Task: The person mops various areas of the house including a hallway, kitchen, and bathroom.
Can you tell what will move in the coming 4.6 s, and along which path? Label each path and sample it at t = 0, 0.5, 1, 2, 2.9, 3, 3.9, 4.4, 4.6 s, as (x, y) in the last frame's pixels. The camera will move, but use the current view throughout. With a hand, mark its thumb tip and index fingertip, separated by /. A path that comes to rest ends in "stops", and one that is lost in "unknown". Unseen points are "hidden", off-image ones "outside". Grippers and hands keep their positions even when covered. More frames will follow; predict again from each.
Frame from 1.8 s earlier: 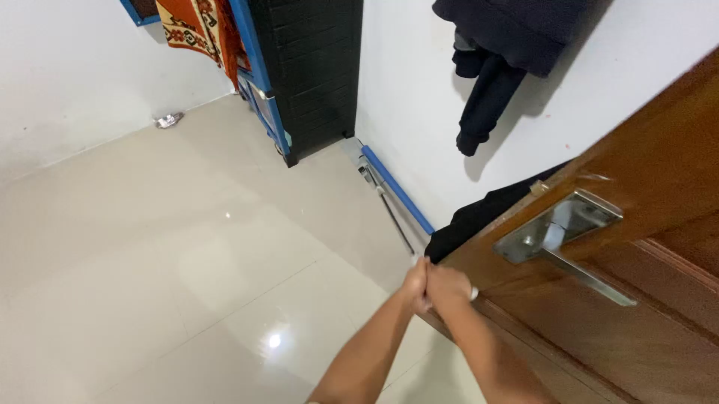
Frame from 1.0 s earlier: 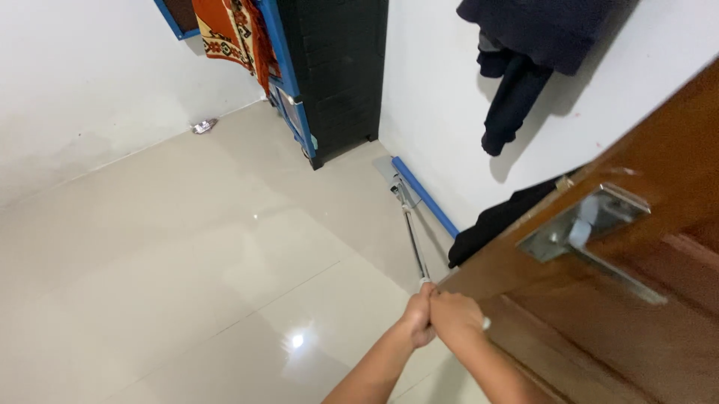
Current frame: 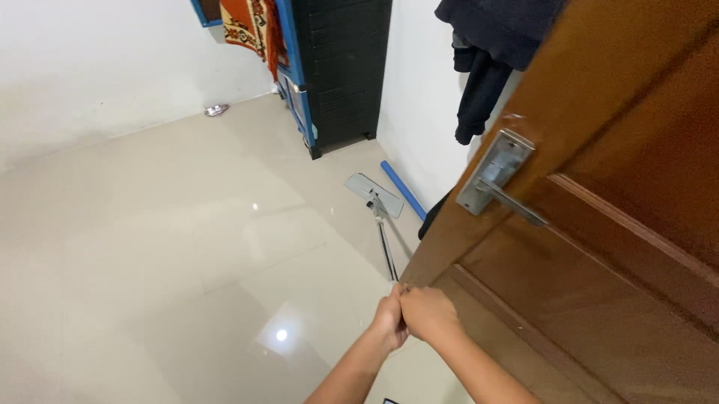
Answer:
gray flat mop with metal handle: (386, 249) (418, 263) (373, 182) (428, 364) (294, 345) (290, 340) outside outside outside
left hand: (401, 282)/(418, 292) (445, 294)/(451, 303) (390, 213)/(396, 225) (490, 387)/(488, 390) (353, 359)/(358, 365) (345, 358)/(353, 365) outside outside outside
right hand: (411, 309)/(412, 303) (460, 326)/(459, 323) (393, 229)/(395, 227) outside (359, 396)/(367, 396) (349, 388)/(354, 391) outside outside outside

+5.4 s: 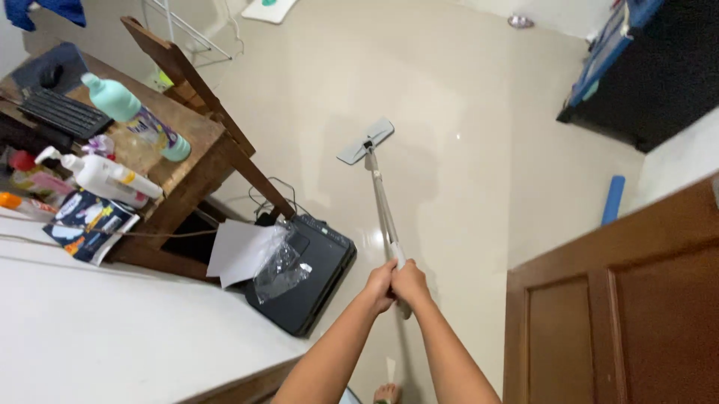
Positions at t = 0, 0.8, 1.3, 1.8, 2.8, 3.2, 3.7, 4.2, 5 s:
gray flat mop with metal handle: (384, 211) (292, 117) (244, 103) (224, 100) (282, 128) (387, 168) (421, 259) (412, 374) outside
mint green floor cleaner bottle: (137, 118) (137, 118) (137, 118) (137, 118) (225, 154) (358, 225) (400, 345) outside outside
left hand: (395, 258)/(404, 268) (239, 137)/(241, 137) (158, 119)/(156, 117) (155, 133)/(132, 143) (236, 145)/(207, 134) (364, 207)/(351, 202) (406, 326)/(389, 306) outside outside
right hand: (394, 265)/(405, 268) (244, 135)/(265, 129) (187, 127)/(188, 92) (157, 136)/(160, 101) (249, 171)/(245, 142) (408, 210)/(415, 208) (459, 314)/(463, 305) outside outside

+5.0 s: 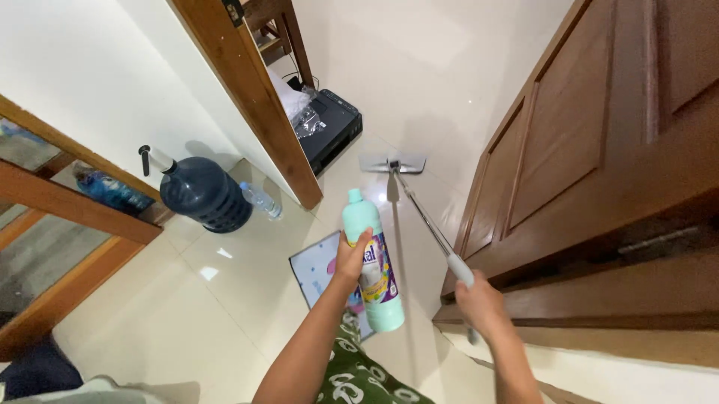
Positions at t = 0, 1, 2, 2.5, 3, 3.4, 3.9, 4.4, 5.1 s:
gray flat mop with metal handle: (428, 221) (387, 160) (350, 164) (353, 251) (389, 352) (366, 273) (373, 248) (458, 352) (397, 206)
mint green floor cleaner bottle: (373, 263) (341, 240) (326, 225) (324, 300) (331, 395) (317, 376) (317, 335) (386, 391) (348, 285)
left hand: (368, 230)/(361, 227) (338, 210)/(335, 208) (326, 198)/(324, 198) (316, 268)/(315, 261) (324, 360)/(321, 346) (312, 342)/(308, 328) (318, 303)/(315, 293) (392, 358)/(387, 342) (351, 256)/(346, 246)
right hand: (462, 280)/(470, 274) (402, 206)/(416, 206) (378, 217)/(395, 209) (375, 316)/(389, 303) outside (390, 329)/(402, 322) (405, 323)/(420, 315) outside (402, 260)/(407, 254)

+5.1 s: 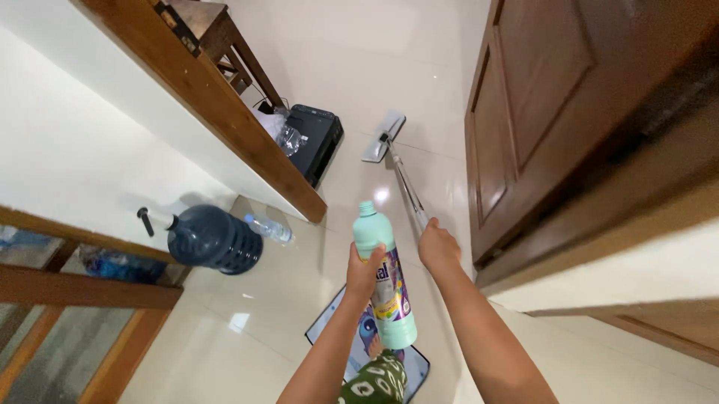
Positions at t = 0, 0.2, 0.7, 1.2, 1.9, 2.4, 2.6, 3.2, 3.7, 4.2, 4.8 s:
gray flat mop with metal handle: (407, 185) (398, 162) (448, 194) (533, 326) (471, 225) (457, 134) (455, 145) (479, 267) (472, 282) (433, 148) (428, 49)
mint green floor cleaner bottle: (385, 277) (367, 249) (399, 281) outside (431, 323) (388, 239) (387, 243) (439, 334) (439, 343) (375, 212) (374, 110)
left hand: (379, 247)/(370, 240) (365, 222)/(359, 216) (397, 250)/(391, 243) (471, 370)/(459, 348) (428, 287)/(420, 276) (387, 208)/(384, 204) (384, 213)/(381, 209) (433, 297)/(428, 284) (433, 307)/(426, 294) (368, 185)/(363, 182) (371, 88)/(363, 94)
right hand: (429, 236)/(433, 229) (422, 217)/(425, 210) (486, 260)/(504, 256) outside (472, 287)/(490, 268) (473, 181)/(477, 176) (466, 214)/(474, 200) (524, 357)/(526, 342) (495, 347)/(504, 357) (449, 194)/(456, 202) (442, 87)/(443, 96)

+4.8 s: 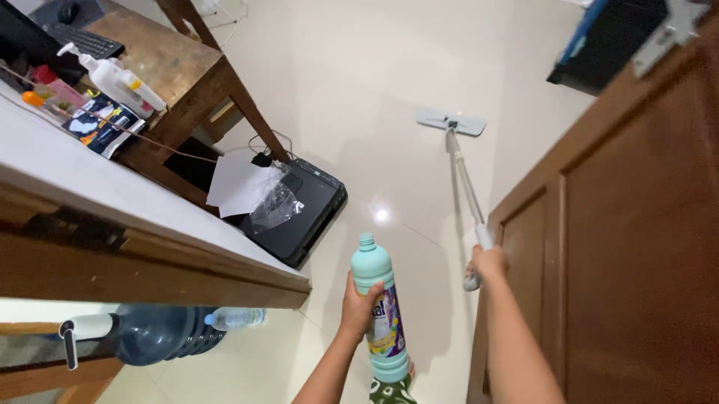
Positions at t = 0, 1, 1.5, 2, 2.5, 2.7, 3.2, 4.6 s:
gray flat mop with metal handle: (467, 189) (424, 258) outside outside outside outside outside outside
mint green floor cleaner bottle: (380, 310) (368, 372) outside outside outside outside outside outside
left hand: (381, 281)/(370, 268) (363, 341)/(356, 321) outside outside outside outside outside outside
right hand: (475, 246)/(475, 256) (452, 335)/(455, 336) outside outside outside outside outside outside

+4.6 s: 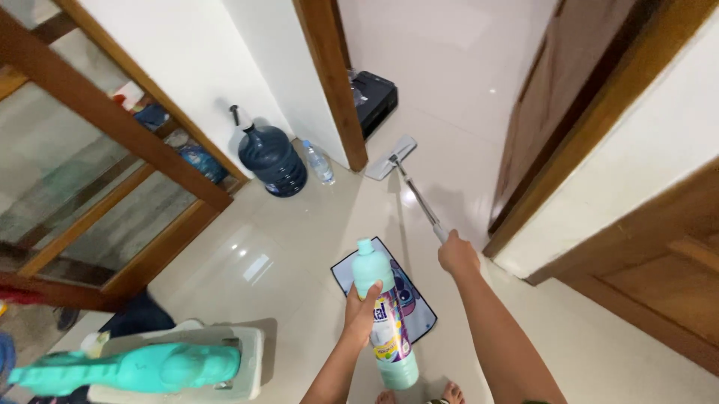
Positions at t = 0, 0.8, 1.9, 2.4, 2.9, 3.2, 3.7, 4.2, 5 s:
gray flat mop with metal handle: (420, 202) (549, 293) (573, 330) outside outside (557, 300) (513, 263) (561, 364) outside
mint green floor cleaner bottle: (384, 315) (434, 339) outside outside outside outside outside outside outside
left hand: (376, 284)/(375, 277) (436, 303)/(435, 292) outside/(472, 402) outside outside outside (489, 384)/(475, 374) outside outside
right hand: (444, 247)/(453, 239) (649, 381)/(652, 371) outside/(613, 403) outside outside (634, 380)/(628, 359) (564, 348)/(565, 340) outside outside

